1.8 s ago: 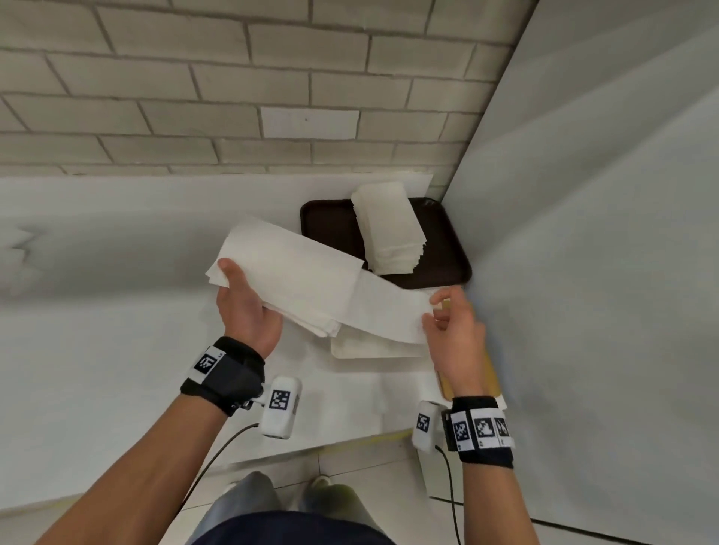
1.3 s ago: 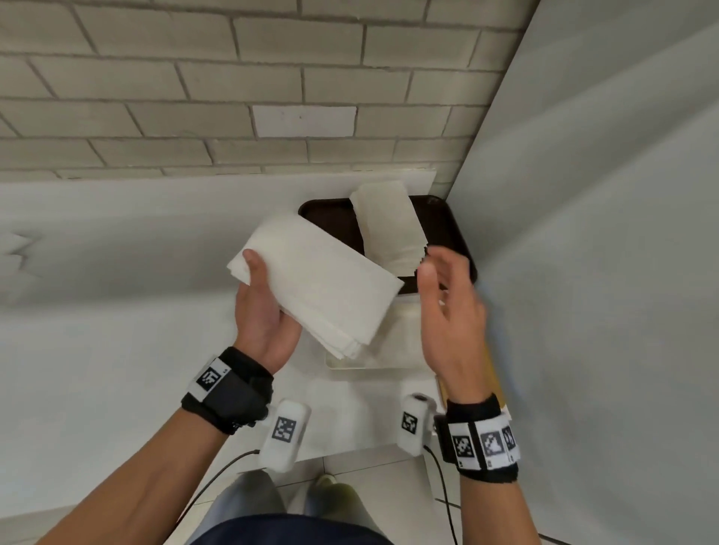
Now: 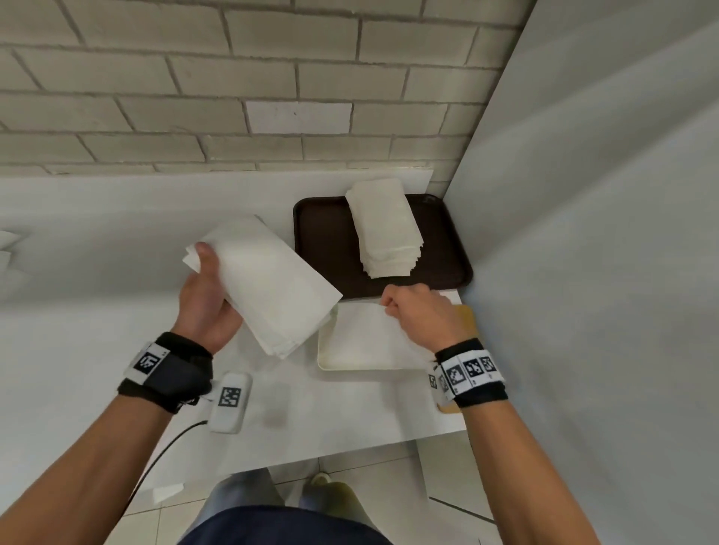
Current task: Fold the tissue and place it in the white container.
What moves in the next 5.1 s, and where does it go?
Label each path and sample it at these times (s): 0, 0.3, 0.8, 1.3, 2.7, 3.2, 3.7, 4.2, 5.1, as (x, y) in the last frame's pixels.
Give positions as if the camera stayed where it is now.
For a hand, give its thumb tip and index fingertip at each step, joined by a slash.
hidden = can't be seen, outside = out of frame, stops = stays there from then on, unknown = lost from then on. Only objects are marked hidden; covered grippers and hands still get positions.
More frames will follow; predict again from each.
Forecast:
stack of white tissues: (266, 285) (293, 287) (358, 312) (371, 316) (378, 336) (376, 329) (369, 327) stops
bunch of loose white tissues: (7, 252) (7, 252) (7, 252) (7, 252) (7, 252) (7, 252) outside outside outside
left hand: (206, 240)/(233, 242) (227, 244)/(257, 244) (311, 271)/(342, 281) (312, 281)/(348, 287) (356, 337)/(361, 318) (327, 329)/(344, 319) outside outside outside
right hand: (390, 302)/(386, 302) (391, 288)/(386, 287) (407, 299)/(412, 311) (406, 286)/(415, 274) (397, 335)/(405, 314) (390, 344)/(395, 314) (93, 327)/(80, 326) outside outside

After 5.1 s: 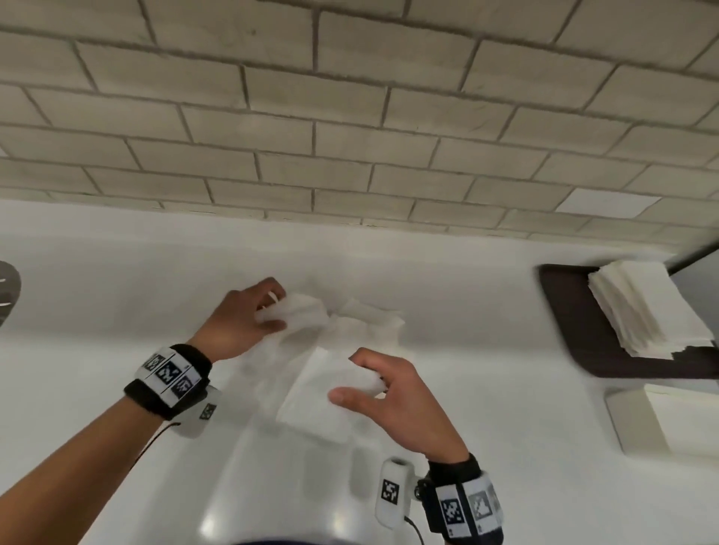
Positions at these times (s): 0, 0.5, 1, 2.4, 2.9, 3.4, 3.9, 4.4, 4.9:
bunch of loose white tissues: (326, 362) (344, 359) (346, 375) (374, 367) (371, 357) (379, 365) (387, 370) (385, 365) (382, 352)
left hand: (285, 326)/(282, 308) (332, 351)/(340, 336) (318, 323)/(350, 341) (327, 387)/(305, 352) (355, 320)/(349, 340) (379, 378)/(376, 386) (376, 353)/(368, 358) (347, 358)/(336, 355) (356, 330)/(368, 327)
right hand: (334, 391)/(346, 389) (372, 339)/(365, 343) (366, 341)/(381, 344) (452, 364)/(446, 362) (391, 366)/(386, 354) (396, 394)/(389, 380) (426, 382)/(426, 389) (449, 382)/(468, 367) (393, 338)/(374, 340)

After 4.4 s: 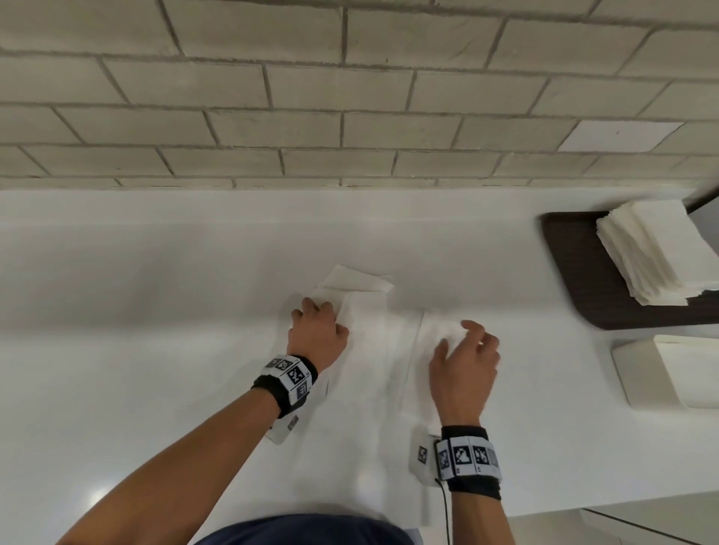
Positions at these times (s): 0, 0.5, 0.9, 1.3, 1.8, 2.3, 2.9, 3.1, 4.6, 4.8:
bunch of loose white tissues: (368, 337) (353, 326) (365, 336) (387, 350) (375, 335) (354, 330) (335, 319) (340, 318) (300, 323) (326, 321)
left hand: (335, 330)/(323, 328) (334, 302)/(348, 297) (354, 314)/(329, 328) (360, 319)/(352, 327) (352, 337)/(316, 305) (307, 321)/(294, 310) (308, 283)/(327, 288) (317, 276)/(337, 288) (285, 280)/(281, 277) (307, 291)/(310, 279)
right hand: (442, 347)/(461, 330) (375, 308)/(357, 311) (348, 337)/(377, 315) (432, 333)/(445, 318) (433, 354)/(445, 345) (381, 307)/(385, 301) (348, 300)/(341, 298) (358, 294)/(355, 297) (304, 315)/(309, 327) (349, 296)/(349, 308)

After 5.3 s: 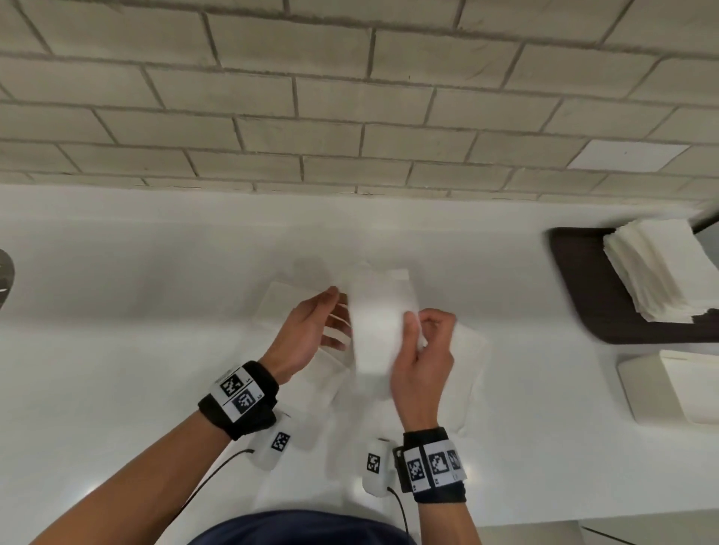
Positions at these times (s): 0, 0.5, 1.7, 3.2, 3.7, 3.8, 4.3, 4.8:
bunch of loose white tissues: (376, 331) (345, 325) (326, 311) (447, 366) (447, 360) (433, 355) (424, 408) (463, 482)
left hand: (335, 290)/(353, 303) (325, 373)/(300, 347) (281, 307)/(263, 292) (467, 316)/(463, 296) (431, 379)/(428, 367) (417, 374)/(411, 353) (388, 395)/(380, 378) (421, 480)/(410, 442)
right hand: (415, 317)/(420, 320) (446, 371)/(450, 358) (362, 282)/(389, 273) (474, 376)/(482, 373) (442, 374)/(466, 383) (433, 378)/(450, 377) (455, 434)/(470, 416) (487, 507)/(523, 471)

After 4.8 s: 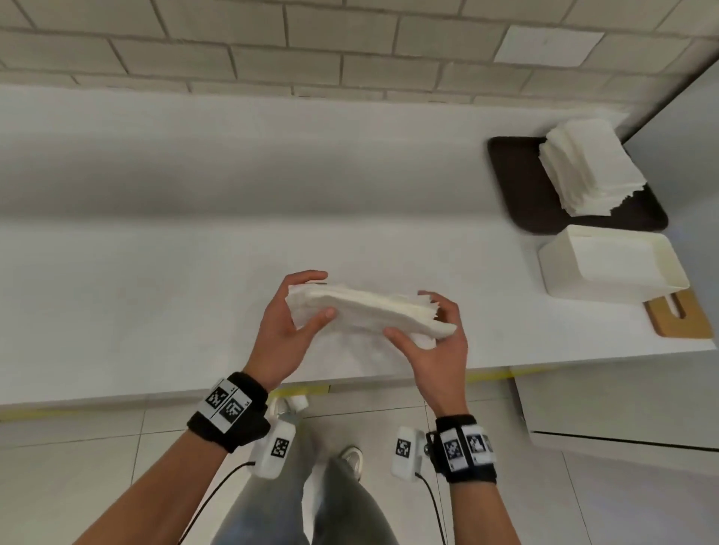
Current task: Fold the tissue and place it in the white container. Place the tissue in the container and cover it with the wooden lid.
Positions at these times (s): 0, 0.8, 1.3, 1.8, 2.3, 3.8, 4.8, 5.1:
bunch of loose white tissues: (368, 311) (394, 338) (425, 333) (434, 340) (627, 305) (673, 242) (685, 239) (685, 239)
stack of folded white tissues: hidden hidden hidden hidden hidden hidden (667, 132) outside
left hand: (332, 311)/(321, 279) (362, 336)/(357, 322) (384, 329)/(369, 311) (396, 345)/(394, 325) (515, 284)/(509, 262) (586, 260)/(604, 256) (638, 184)/(648, 166) (680, 158)/(654, 70)
right hand: (390, 331)/(422, 301) (404, 343)/(423, 325) (418, 338)/(444, 319) (427, 347)/(444, 330) (623, 303)/(620, 294) (651, 264)/(640, 245) (667, 135)/(666, 130) outside

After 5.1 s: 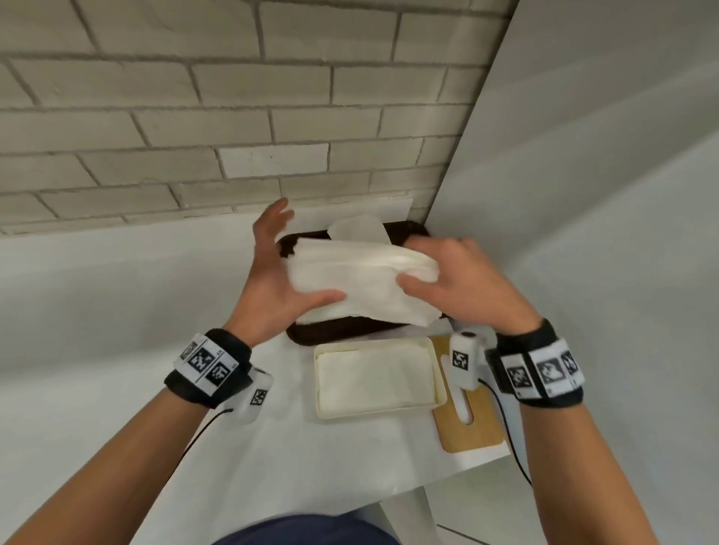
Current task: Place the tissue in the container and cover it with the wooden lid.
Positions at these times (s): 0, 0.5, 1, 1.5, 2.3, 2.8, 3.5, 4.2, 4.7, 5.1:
stack of folded white tissues: (362, 281) (383, 368) (383, 378) (379, 376) (378, 376) (383, 374) (383, 374) (383, 374) hidden hidden
stack of folded white tissues: hidden (370, 258) (370, 258) (370, 258) (370, 258) (370, 258) (380, 215) (382, 346) (378, 372) (392, 367)
left hand: (343, 293)/(289, 207) (347, 363)/(341, 349) (365, 404)/(365, 359) (348, 363)/(338, 332) (353, 379)/(395, 380) (341, 385)/(397, 380) (341, 306)/(350, 290) (351, 333)/(346, 301) (357, 377)/(355, 324) (352, 362)/(353, 338)
right hand: (402, 276)/(401, 268) (404, 378)/(436, 332) (399, 391)/(410, 349) (421, 367)/(415, 347) (402, 392)/(394, 349) (357, 256)/(372, 239) (399, 224)/(397, 219) (403, 351)/(400, 322) (402, 378)/(408, 330) (436, 363)/(451, 325)

